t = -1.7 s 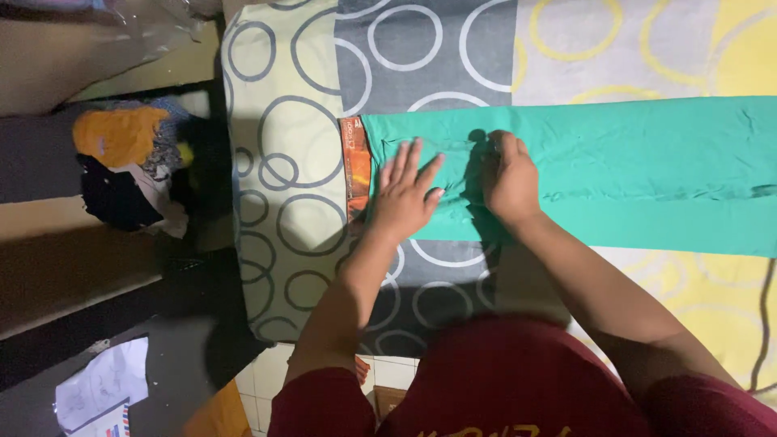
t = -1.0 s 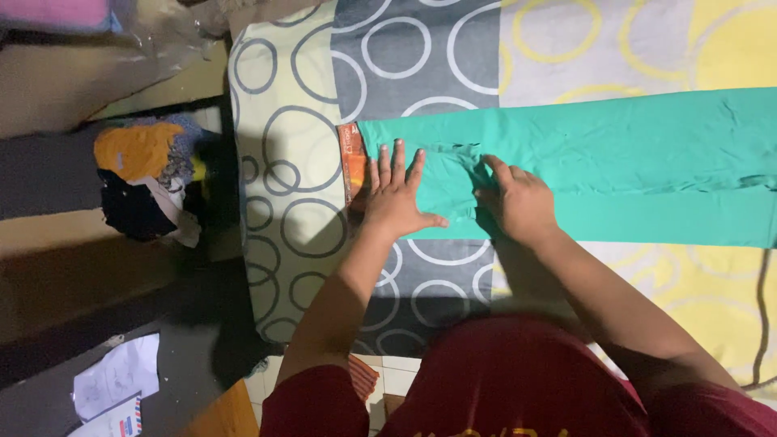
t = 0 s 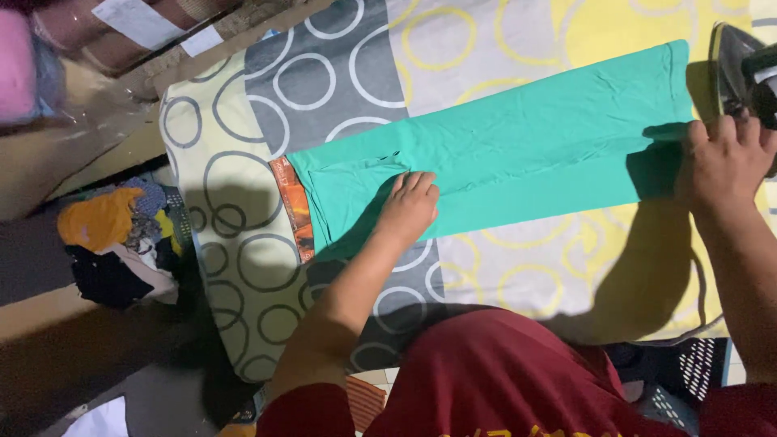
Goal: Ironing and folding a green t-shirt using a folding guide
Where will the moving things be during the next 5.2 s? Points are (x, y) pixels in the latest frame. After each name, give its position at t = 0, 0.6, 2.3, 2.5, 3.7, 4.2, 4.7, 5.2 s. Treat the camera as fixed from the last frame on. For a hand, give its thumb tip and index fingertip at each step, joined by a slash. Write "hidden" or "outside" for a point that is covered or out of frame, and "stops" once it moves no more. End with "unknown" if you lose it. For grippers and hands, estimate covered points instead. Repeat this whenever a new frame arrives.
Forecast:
green t-shirt: (492, 155) (492, 155) (492, 155) (492, 155) (492, 155) (493, 156) (480, 143) (480, 143)
clothes iron: (745, 75) (745, 75) (666, 89) (541, 127) (635, 115) (635, 115) (635, 115) (595, 95)
left hand: (431, 203)/(431, 191) (389, 179)/(378, 151) (382, 181)/(367, 146) stops
right hand: (696, 146)/(702, 131) (715, 130)/(717, 87) (644, 109)/(662, 98) (522, 154)/(568, 118) (703, 71)/(701, 62) (708, 20)/(730, 29) (697, 92)/(692, 51) (570, 110)/(619, 80)

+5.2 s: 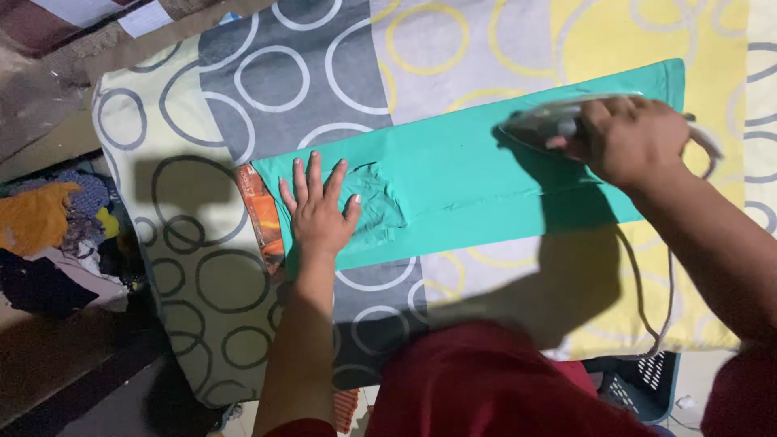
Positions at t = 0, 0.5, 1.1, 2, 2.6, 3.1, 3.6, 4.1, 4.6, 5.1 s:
clothes iron: (577, 126) (603, 180) (628, 111) (348, 195) (276, 185) (281, 256) (276, 234) (279, 160) (203, 175) (194, 166)
left hand: (357, 197)/(342, 159) (356, 197)/(341, 159) (353, 193)/(340, 155) (320, 233)/(271, 207) (314, 231)/(271, 204) (282, 232)/(259, 206) (300, 232)/(264, 203) (301, 232)/(262, 203) (300, 234)/(263, 203) (302, 233)/(275, 200)
right hand: (554, 142)/(601, 115) (586, 201)/(631, 163) (611, 123)/(675, 103) (371, 192)/(371, 181) (322, 154)/(332, 149) (358, 230)/(369, 236) (355, 202)/(385, 176) (370, 131)/(400, 100) (311, 143)/(323, 103) (310, 119)/(331, 91)

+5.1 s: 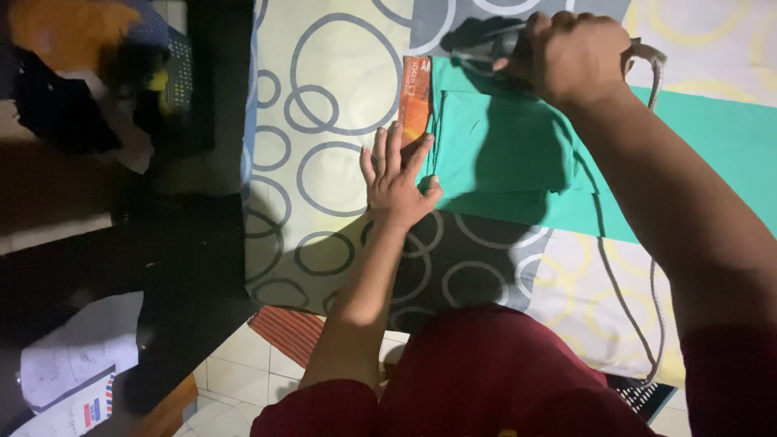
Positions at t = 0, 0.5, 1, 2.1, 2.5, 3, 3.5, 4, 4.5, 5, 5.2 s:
green t-shirt: (577, 158) (577, 158) (577, 158) (577, 158) (592, 166) (638, 183) (720, 210) (642, 186) (612, 180) (614, 183) (602, 189)
blue and orange magazine (folding guide): (415, 103) (415, 103) (415, 103) (236, 137) (303, 225) (312, 222) stops
clothes iron: (510, 55) (584, 127) outside hidden outside outside outside outside outside outside hidden
left hand: (432, 181)/(428, 134) (430, 179)/(427, 135) (430, 176)/(429, 133) (203, 224)/(166, 218) (281, 304)/(247, 301) (536, 222)/(547, 210) (623, 232)/(630, 215) (618, 198)/(605, 164) (504, 184)/(501, 152) (481, 178)/(461, 136) (474, 189)/(463, 143)
right hand: (513, 57)/(554, 35) (562, 111)/(570, 105) (638, 120)/(670, 118) outside (767, 217)/outside outside outside (557, 308)/(562, 297) outside outside (727, 191)/(774, 188)

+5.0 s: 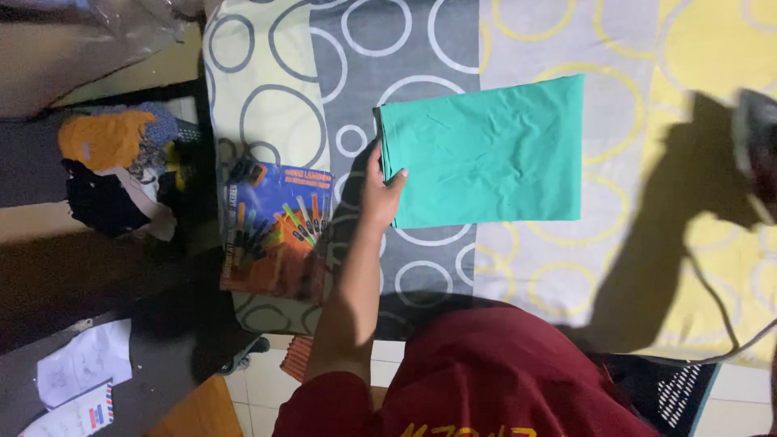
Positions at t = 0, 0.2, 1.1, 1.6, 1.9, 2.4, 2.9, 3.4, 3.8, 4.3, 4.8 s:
green t-shirt: (482, 154) (452, 153) stops
clothes iron: (759, 152) (593, 121) (343, 82) (475, 85) (374, 106) (325, 119) (430, 129) (302, 195) (294, 260) (399, 159) (408, 217)
left hand: (404, 176)/(383, 146) (400, 186)/(378, 151) (398, 205)/(391, 179) (400, 208)/(393, 180) (400, 209)/(391, 182) (399, 210)/(391, 182) (398, 210)/(390, 184) (382, 212)/(379, 191) (330, 199)/(328, 181) (393, 174)/(395, 148) (387, 170)/(396, 143)
right hand: (717, 117)/(677, 132) (594, 143)/(635, 131) (394, 108)/(422, 86) (578, 66)/(619, 70) (503, 113)/(539, 95) (389, 121)/(416, 98) (561, 87)/(601, 86) (419, 143)/(423, 135) (423, 219)/(430, 210) (549, 94)/(586, 112) (449, 219)/(447, 211)

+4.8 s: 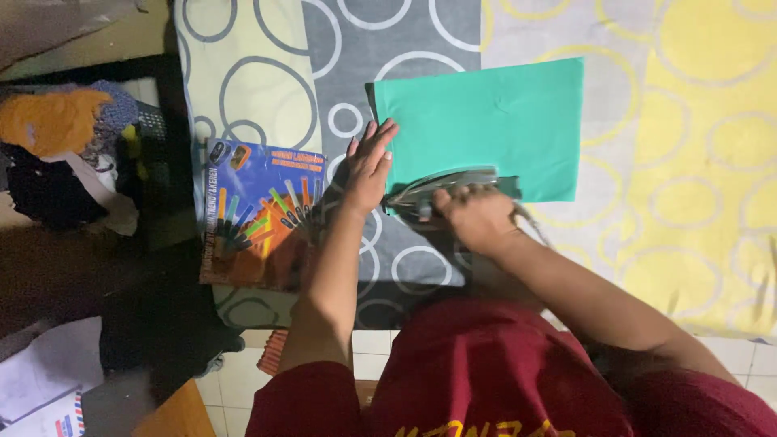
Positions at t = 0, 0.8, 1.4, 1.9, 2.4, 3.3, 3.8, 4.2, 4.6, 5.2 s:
green t-shirt: (480, 134) (480, 134) (480, 134) (480, 134) (480, 134) (483, 132) (478, 142) (476, 76) (472, 151) (472, 151)
clothes iron: (447, 198) (429, 133) (439, 186) (529, 79) (536, 187) (641, 147) (649, 167) (648, 167) (650, 162) (451, 120)
left hand: (388, 154)/(398, 126) (403, 205)/(365, 153) (368, 171)/(350, 137) (398, 164)/(394, 132) (389, 169)/(364, 137) (405, 163)/(394, 146) (401, 168)/(392, 133) (484, 119)/(510, 17) (497, 264)/(534, 239) (455, 231)/(464, 217)
right hand: (452, 206)/(449, 197) (440, 136)/(442, 129) (456, 192)/(452, 179) (529, 66)/(561, 59) (542, 189)/(552, 182) (645, 129)/(681, 143) (657, 158)/(689, 171) (650, 158)/(683, 176) (657, 150)/(691, 169) (450, 136)/(470, 119)

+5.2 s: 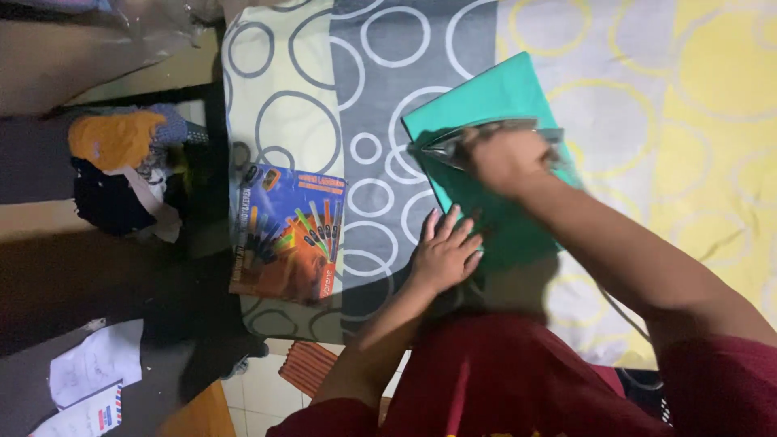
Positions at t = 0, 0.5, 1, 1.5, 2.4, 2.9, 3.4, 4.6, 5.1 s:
clothes iron: (474, 146) (482, 122) (533, 104) (569, 201) (455, 142) (494, 227) (497, 107) (445, 163) (490, 174)
left hand: (472, 251)/(481, 238) (479, 255)/(478, 238) (476, 251)/(477, 235) (481, 253)/(496, 226) (450, 236)/(451, 221) (411, 225)/(410, 203) (414, 228)/(407, 203) (409, 226)/(406, 207) (407, 222)/(405, 203)
right hand: (472, 160)/(492, 145) (480, 119)/(506, 114) (552, 82)/(571, 90) (598, 193)/(604, 193) (474, 134)/(478, 132) (516, 244)/(528, 256) (505, 100)/(532, 90) (457, 170)/(475, 165) (519, 179)/(526, 183)

